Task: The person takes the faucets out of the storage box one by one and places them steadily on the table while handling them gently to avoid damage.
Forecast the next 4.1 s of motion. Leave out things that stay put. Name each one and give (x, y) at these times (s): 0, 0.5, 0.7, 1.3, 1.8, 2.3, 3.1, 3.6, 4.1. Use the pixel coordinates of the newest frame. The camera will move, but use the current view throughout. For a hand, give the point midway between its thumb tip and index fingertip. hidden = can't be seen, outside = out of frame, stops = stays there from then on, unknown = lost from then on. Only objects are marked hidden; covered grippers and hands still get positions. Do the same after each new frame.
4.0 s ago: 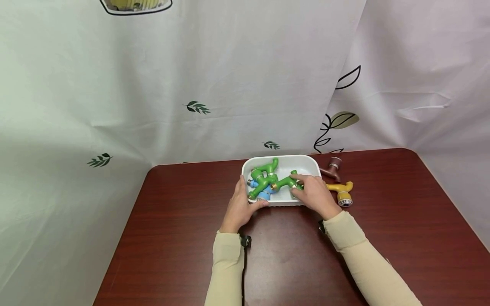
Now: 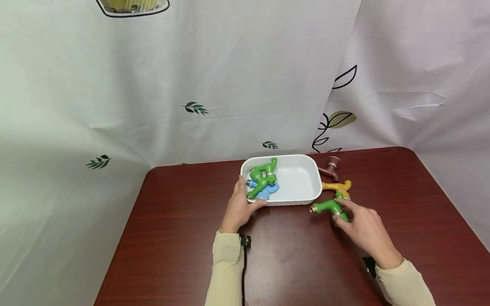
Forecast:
green faucet: (333, 206) (338, 211) (339, 212) (341, 216) (342, 215) stops
right hand: (334, 210) (340, 214) (341, 216) (343, 220) (345, 220) (345, 219) (346, 218) (348, 214) (342, 204)

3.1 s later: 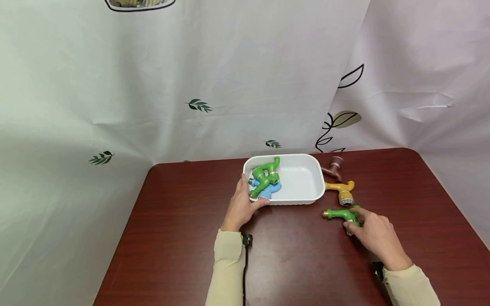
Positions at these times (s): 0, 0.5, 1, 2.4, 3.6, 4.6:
right hand: (348, 219) (351, 215) (345, 205) (300, 183) (267, 175) (253, 178)

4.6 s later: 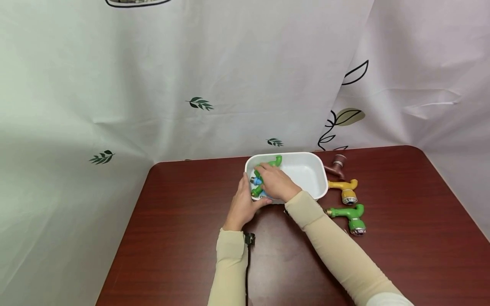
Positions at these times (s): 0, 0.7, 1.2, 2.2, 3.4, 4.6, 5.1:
green faucet: (260, 185) (260, 187) (258, 188) (260, 185) (269, 180) (279, 178) (284, 182)
right hand: (255, 177) (252, 174) (249, 175) (253, 176) (269, 175) (278, 179) (282, 187)

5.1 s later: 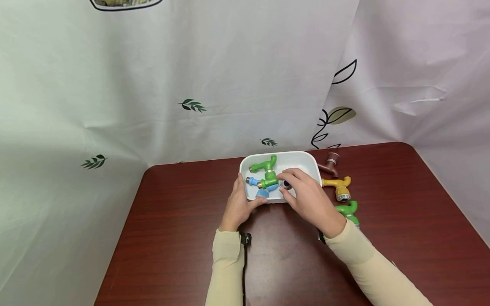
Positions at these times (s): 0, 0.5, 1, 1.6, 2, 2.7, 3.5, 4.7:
green faucet: (277, 181) (282, 187) (288, 195) (292, 206) (294, 211) stops
right hand: (276, 186) (280, 193) (286, 205) (291, 220) (293, 227) (294, 230) (293, 231) (296, 227)

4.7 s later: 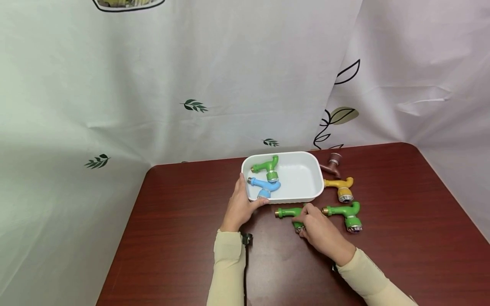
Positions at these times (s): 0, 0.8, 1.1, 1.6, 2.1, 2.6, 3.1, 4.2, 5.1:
right hand: (297, 228) (294, 228) (292, 221) (287, 208) (279, 193) (274, 189) (268, 187) (255, 198) (253, 201)

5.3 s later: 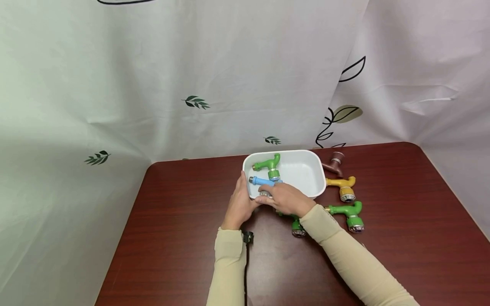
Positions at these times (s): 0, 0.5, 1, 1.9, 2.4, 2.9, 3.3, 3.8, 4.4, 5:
light blue faucet: (266, 183) (265, 184) (267, 185) (271, 184) (273, 183) (274, 183) (276, 183) (280, 184) (287, 190) (298, 196)
right hand: (255, 197) (262, 187) (264, 186) (270, 183) (273, 184) (275, 185) (278, 188) (283, 192) (288, 200) (299, 210)

